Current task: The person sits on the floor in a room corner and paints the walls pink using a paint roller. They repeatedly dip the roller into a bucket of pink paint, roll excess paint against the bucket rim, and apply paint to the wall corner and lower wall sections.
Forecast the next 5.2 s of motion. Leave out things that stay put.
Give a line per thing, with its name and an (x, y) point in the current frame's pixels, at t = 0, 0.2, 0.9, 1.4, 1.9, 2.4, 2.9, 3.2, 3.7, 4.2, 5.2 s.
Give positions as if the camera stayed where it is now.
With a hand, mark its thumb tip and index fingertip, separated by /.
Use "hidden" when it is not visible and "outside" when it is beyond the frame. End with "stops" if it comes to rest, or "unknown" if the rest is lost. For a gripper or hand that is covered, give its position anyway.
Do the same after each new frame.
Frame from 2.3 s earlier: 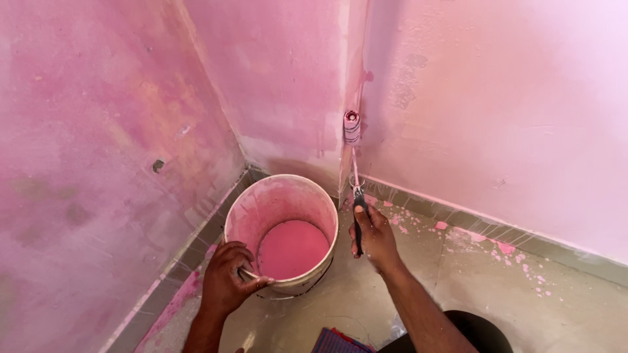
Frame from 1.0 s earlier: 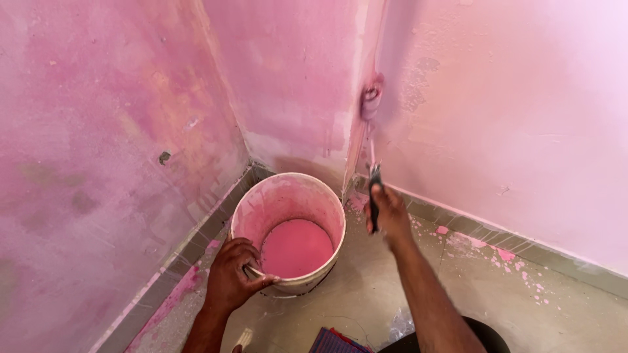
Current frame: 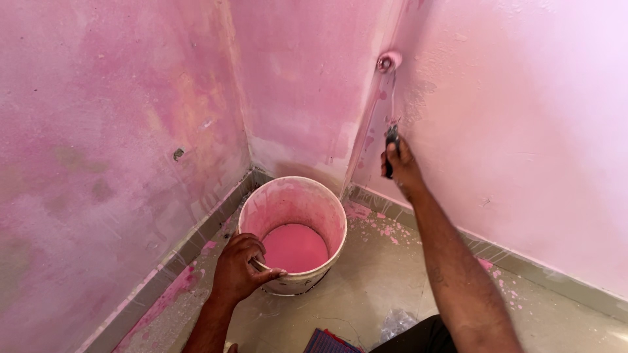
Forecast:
small paint roller with black handle: (392, 122) (407, 89) (370, 198) (374, 190) (384, 185) (366, 191) (369, 209) (371, 219) (371, 228) (370, 233) (311, 186)
left hand: (282, 275)/(261, 258) (283, 274)/(261, 259) (282, 274)/(260, 259) (282, 277)/(260, 261) (281, 277)/(260, 261) (281, 277)/(259, 262) (281, 277)/(259, 262) (281, 278)/(259, 262) (281, 277)/(259, 262) (281, 276)/(258, 262) (248, 213)/(241, 215)
right hand: (389, 144)/(390, 131) (402, 114)/(400, 104) (371, 219)/(371, 212) (376, 211)/(370, 212) (383, 211)/(386, 205) (366, 218)/(375, 208) (366, 230)/(374, 220) (369, 238)/(376, 229) (370, 249)/(377, 247) (373, 254)/(376, 252) (317, 223)/(324, 195)

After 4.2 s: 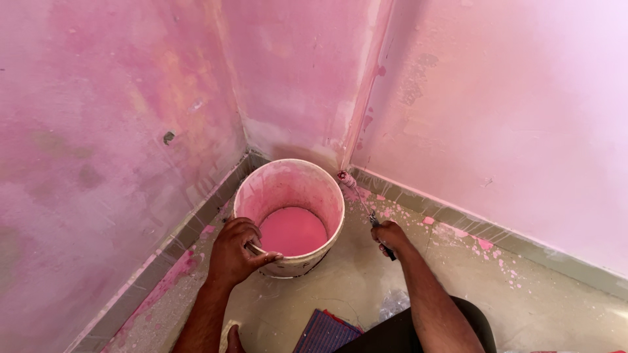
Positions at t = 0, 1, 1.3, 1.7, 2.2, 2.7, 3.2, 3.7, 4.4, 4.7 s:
white bucket of pink paint: (289, 217) (288, 220) (290, 224) (302, 242) (308, 247) (311, 247) (313, 251) (312, 248) stops
small paint roller with black handle: (370, 214) (308, 167) (315, 177) (347, 231) (306, 235) (315, 248) (316, 226) (318, 256) (313, 254) (327, 247)
left hand: (279, 258)/(256, 244) (243, 195)/(237, 198) (241, 193)/(239, 199) (242, 231)/(245, 227) (250, 239)/(248, 231) (254, 241)/(249, 232) (260, 245)/(252, 236) (256, 244)/(251, 236) (251, 242)/(248, 235) (250, 243)/(247, 235)
right hand: (372, 234)/(376, 233) (314, 205)/(321, 176) (319, 218)/(328, 191) (356, 274)/(365, 242) (327, 254)/(312, 234) (330, 261)/(328, 256) (327, 244)/(323, 234) (327, 265)/(329, 261) (331, 270)/(326, 262) (351, 255)/(337, 242)

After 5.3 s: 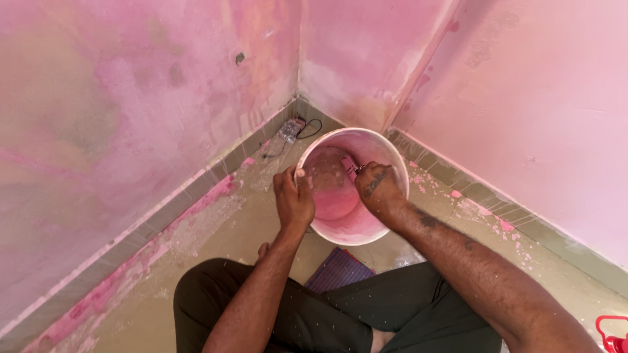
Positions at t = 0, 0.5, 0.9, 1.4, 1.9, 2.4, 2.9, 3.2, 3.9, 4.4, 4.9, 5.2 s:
small paint roller with black handle: (358, 170) (332, 199) (337, 194) (334, 184) (357, 190) (360, 195) (358, 195) (356, 196) (336, 195) (336, 198) (342, 189) (341, 180)
right hand: (371, 185)/(370, 179) (346, 207)/(343, 207) (361, 199)/(353, 195) (351, 199)/(346, 184) (379, 198)/(371, 193) (383, 205)/(374, 198) (382, 205)/(371, 198) (379, 207)/(370, 198) (356, 211)/(349, 195) (356, 214)/(349, 198) (360, 206)/(355, 190) (354, 203)/(353, 184)

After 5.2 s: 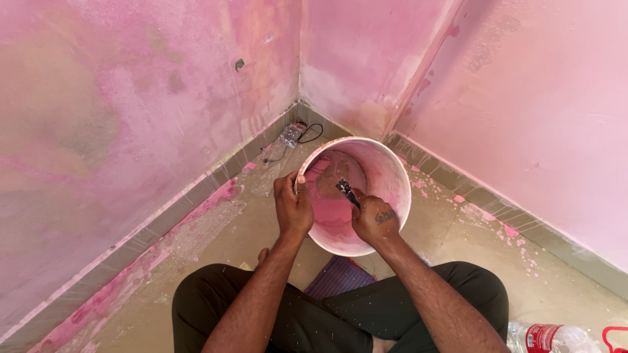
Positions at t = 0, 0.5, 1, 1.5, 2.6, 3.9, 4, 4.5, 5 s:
small paint roller with black handle: (341, 184) (352, 202) (361, 176) (365, 190) (338, 194) (347, 194) (347, 190) (339, 188) (364, 199)
right hand: (354, 208)/(353, 189) (370, 215)/(362, 206) (380, 194)/(372, 178) (378, 207)/(374, 194) (354, 216)/(353, 198) (368, 210)/(363, 192) (368, 204)/(364, 187) (353, 207)/(350, 190) (387, 209)/(377, 201)

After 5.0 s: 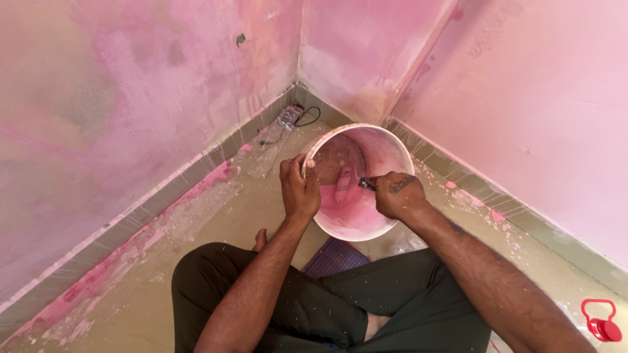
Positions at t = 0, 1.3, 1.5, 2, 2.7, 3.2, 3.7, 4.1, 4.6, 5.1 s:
white bucket of pink paint: (357, 181) (362, 186) (360, 183) (360, 185) (359, 184) (350, 176) (351, 178) (344, 168) (341, 164) (337, 162)
small paint roller with black handle: (361, 181) (339, 191) (347, 184) (391, 200) (368, 196) (343, 187) (339, 187) (338, 181) (334, 175) (331, 176)
left hand: (312, 163)/(304, 155) (323, 168)/(314, 157) (318, 165)/(310, 156) (317, 162)/(310, 154) (317, 161)/(310, 154) (305, 156)/(299, 152) (307, 157)/(302, 153) (299, 148)/(295, 146) (292, 147)/(288, 146) (287, 148)/(285, 147)
right hand: (384, 192)/(374, 183) (361, 210)/(353, 190) (367, 207)/(365, 191) (407, 234)/(413, 221) (375, 236)/(384, 211) (359, 211)/(352, 198) (359, 213)/(353, 201) (357, 199)/(349, 188) (349, 187)/(344, 183) (348, 187)/(343, 182)

